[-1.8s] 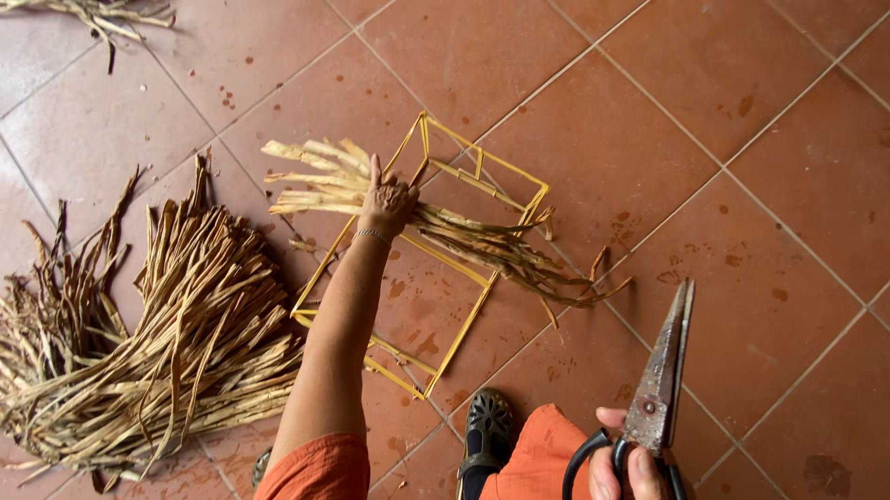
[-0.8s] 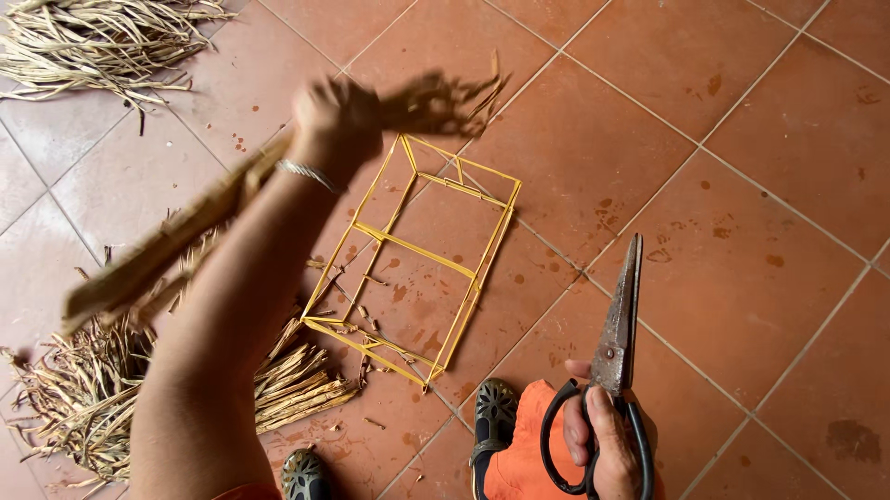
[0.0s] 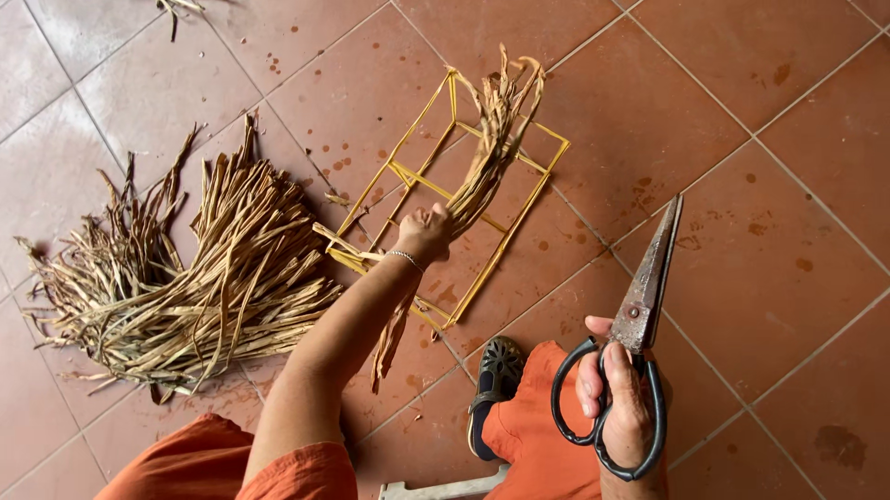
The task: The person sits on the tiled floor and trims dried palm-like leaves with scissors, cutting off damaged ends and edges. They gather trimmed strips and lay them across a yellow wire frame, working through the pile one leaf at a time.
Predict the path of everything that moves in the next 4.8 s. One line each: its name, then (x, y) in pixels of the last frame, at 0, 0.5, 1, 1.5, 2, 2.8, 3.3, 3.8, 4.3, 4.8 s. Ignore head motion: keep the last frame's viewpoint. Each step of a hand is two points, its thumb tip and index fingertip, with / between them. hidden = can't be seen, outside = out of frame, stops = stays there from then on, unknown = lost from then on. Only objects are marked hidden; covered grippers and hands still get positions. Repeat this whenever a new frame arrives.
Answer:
black-handled metal scissors: (633, 328) (617, 318) (613, 322) (606, 311) (573, 296) (599, 310) (610, 324) (600, 312) (484, 279) (381, 317)
bundle of trimmed dried leaves: (452, 219) (410, 195) (455, 209) (427, 218) (425, 216) (429, 220) (451, 193) (474, 139) stops
yellow wire frame: (449, 199) (449, 199) (449, 199) (449, 199) (449, 199) (449, 199) (468, 174) (507, 148) (484, 145) (484, 145)
left hand: (434, 241)/(434, 213) (424, 217)/(420, 176) (441, 244)/(448, 187) (305, 296)/(288, 293) (352, 305)/(375, 301) (448, 320)/(447, 324) (430, 285)/(434, 281) (428, 236)/(415, 223) (251, 290)/(255, 278) (144, 321)/(164, 307)
right hand: (618, 347)/(595, 325) (600, 340)/(580, 320) (598, 345)/(576, 325) (593, 331)/(570, 314) (562, 315)/(542, 303) (584, 332)/(563, 314) (595, 347)/(574, 327) (586, 336)/(564, 315) (473, 305)/(470, 283) (379, 326)/(380, 333)

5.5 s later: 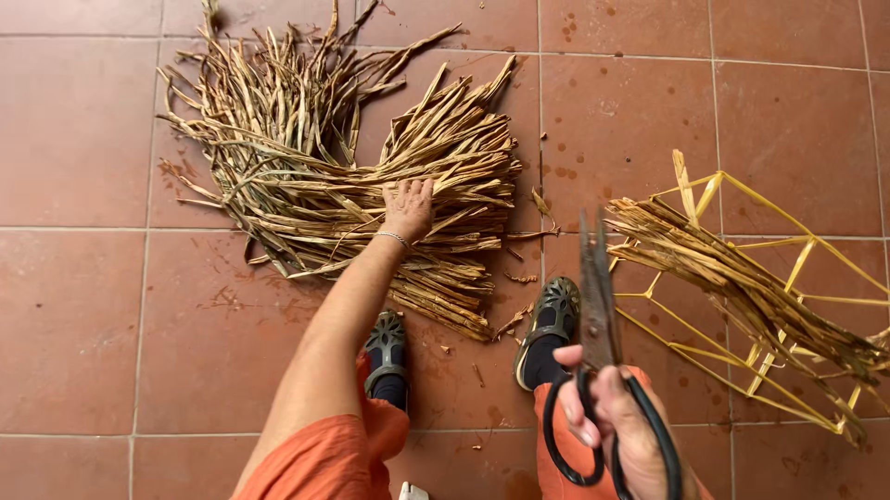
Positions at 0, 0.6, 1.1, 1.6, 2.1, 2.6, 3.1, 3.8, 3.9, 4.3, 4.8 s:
black-handled metal scissors: (599, 344) (612, 325) (589, 268) (529, 272) (529, 274) (525, 303) (562, 305) (598, 312) (604, 313) (620, 315) (627, 320)
small bunch of dried leaf strips: hidden (422, 181) (509, 297) (465, 284) (457, 280) (443, 255) (483, 275) (510, 286) (529, 301) (540, 311) (541, 317)
left hand: (427, 205)/(429, 175) (437, 185)/(440, 187) (508, 319)/(517, 277) (435, 264)/(464, 264) (465, 297)/(471, 261) (453, 265)/(463, 233) (484, 288)/(499, 267) (509, 302)/(524, 272) (525, 322)/(542, 291) (527, 332)/(540, 301) (524, 332)/(539, 302)
right hand: (615, 370)/(565, 357) (615, 351)/(573, 332) (534, 288)/(556, 258) (483, 319)/(492, 279) (474, 308)/(493, 275) (524, 337)/(502, 289) (562, 336)/(533, 319) (565, 337)/(567, 300) (547, 334)/(572, 303) (561, 326)/(574, 321) (572, 331)/(569, 321)

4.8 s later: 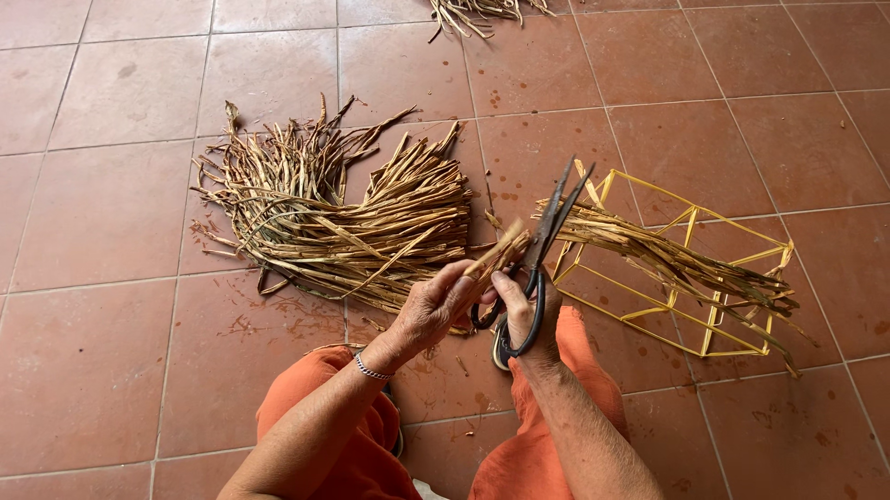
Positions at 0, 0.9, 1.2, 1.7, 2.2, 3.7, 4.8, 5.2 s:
black-handled metal scissors: (535, 258) (527, 259) (578, 244) (485, 293) (461, 379) (518, 294) (506, 307) (492, 306)
small bunch of dried leaf strips: (480, 271) (488, 274) (491, 271) (397, 261) (363, 248) (412, 260) (402, 263) (415, 271)
left hand: (470, 284)/(480, 266) (478, 297)/(482, 270) (442, 273)/(445, 274) (382, 222)/(395, 229) (335, 205)/(346, 208) (423, 256)/(433, 253) (415, 248)/(428, 249) (428, 256)/(442, 262)
right hand: (500, 273)/(498, 268) (489, 275)/(500, 272) (527, 255)/(540, 242) (466, 341)/(464, 320) (459, 402)/(447, 378) (513, 308)/(501, 298) (480, 336)/(518, 302) (468, 321)/(504, 303)

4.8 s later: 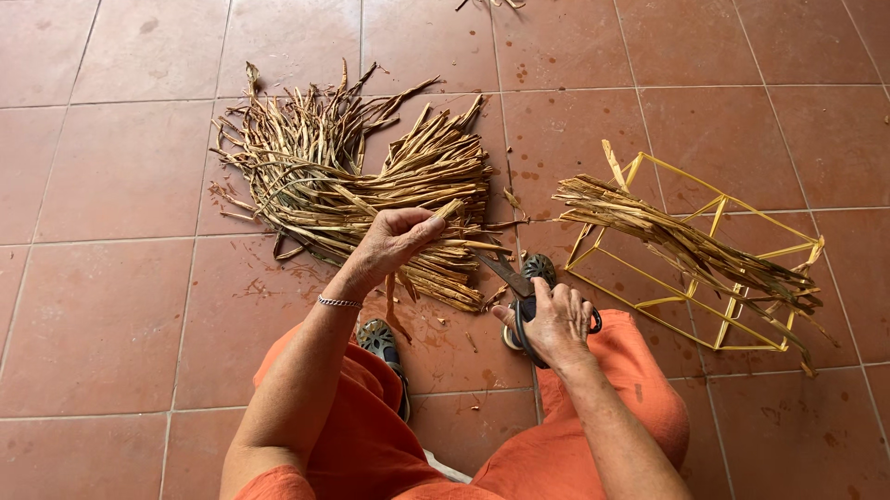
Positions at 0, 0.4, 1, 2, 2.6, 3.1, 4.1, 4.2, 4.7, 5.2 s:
black-handled metal scissors: (523, 287) (509, 286) (504, 289) (503, 344) (508, 375) (519, 398) (542, 365) (544, 366) (554, 368) (540, 337)
small bunch of dried leaf strips: (421, 236) (435, 244) (437, 235) (404, 211) (612, 165) (770, 261) hidden hidden hidden hidden
left hand: (435, 221)/(448, 223) (450, 229)/(463, 236) (446, 229)/(455, 235) (420, 211)/(426, 196) (624, 177)/(624, 166) (783, 269)/(787, 266) (457, 199)/(456, 197) (430, 214)/(429, 214) (427, 239)/(412, 185) (341, 233)/(356, 191)
right hand: (495, 315)/(536, 284) (484, 299)/(521, 284) (487, 309)/(511, 302) (489, 373)/(522, 342) (488, 408)/(524, 377) (484, 410)/(524, 383) (527, 384)/(557, 386) (529, 387)/(563, 387) (539, 392)/(558, 339) (521, 364)/(518, 323)

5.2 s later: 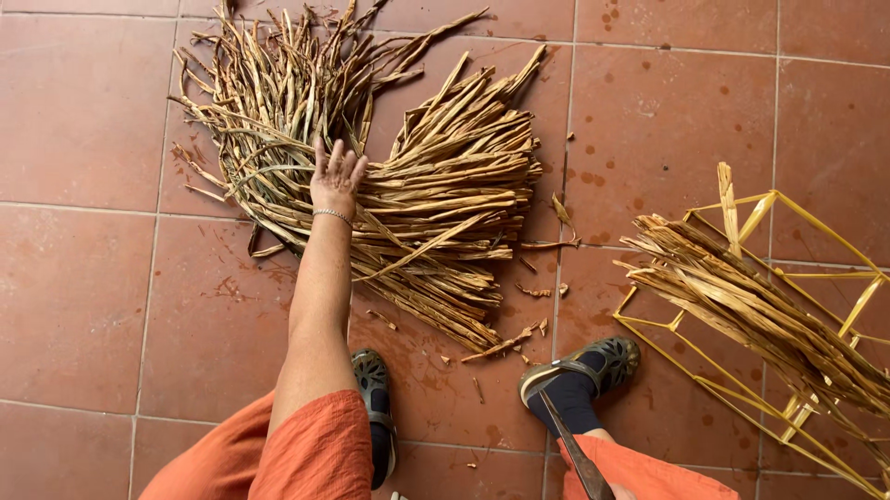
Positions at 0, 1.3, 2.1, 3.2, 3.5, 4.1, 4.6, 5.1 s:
black-handled metal scissors: (590, 475) (587, 436) (571, 382) (542, 350) (551, 351) (558, 358) (556, 362) (602, 360)
handful of long dried leaves: hidden (370, 242) (413, 211) (453, 325) (470, 333) stops
left hand: (345, 206)/(367, 152) (383, 230)/(366, 204) (427, 208)/(431, 199) (474, 337)/(466, 318) (483, 344)/(471, 329) (483, 340)/(471, 321) (483, 339)/(470, 325) (470, 317)/(480, 328)
right hand: outside/(559, 439) (567, 479)/(598, 438) (568, 420)/(557, 353) (547, 391)/(520, 323) (561, 398)/(528, 328) (564, 407)/(533, 331) (557, 395)/(529, 362) (600, 400)/(558, 339)

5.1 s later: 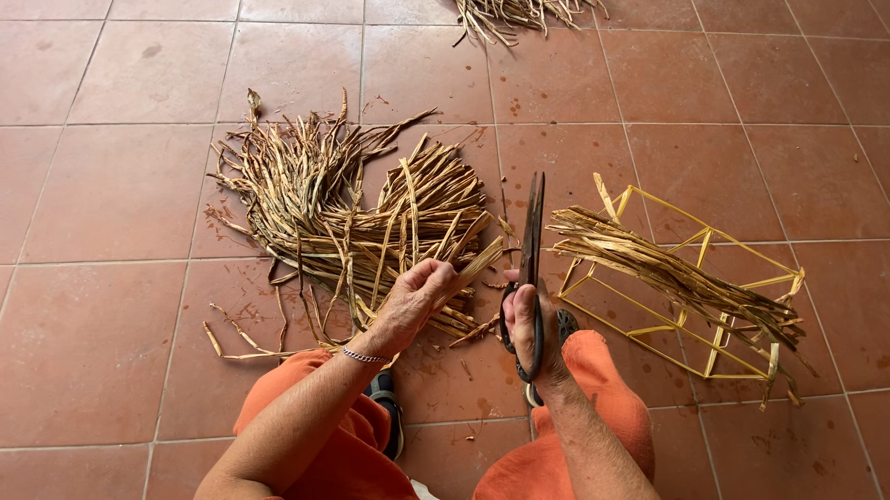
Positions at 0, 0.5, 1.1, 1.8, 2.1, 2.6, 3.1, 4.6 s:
black-handled metal scissors: (528, 275) (505, 285) (506, 281) (541, 283) (560, 306) (573, 324) (512, 298) (552, 321)
handful of long dried leaves: (448, 282) (448, 283) (449, 302) (371, 254) (385, 267) (389, 268) (441, 279) (409, 271)
left hand: (446, 268)/(454, 279) (451, 276)/(463, 278) (458, 282)/(474, 295) (390, 239)/(378, 248) (397, 251)/(387, 254) (404, 252)/(397, 253) (463, 275)/(464, 273) (414, 270)/(424, 253)
right hand: (529, 289)/(504, 278) (499, 296)/(494, 281) (512, 296)/(489, 291) (560, 287)/(513, 294) (582, 313)/(530, 317) (596, 334)/(548, 341) (514, 311)/(499, 309) (567, 328)/(525, 339)

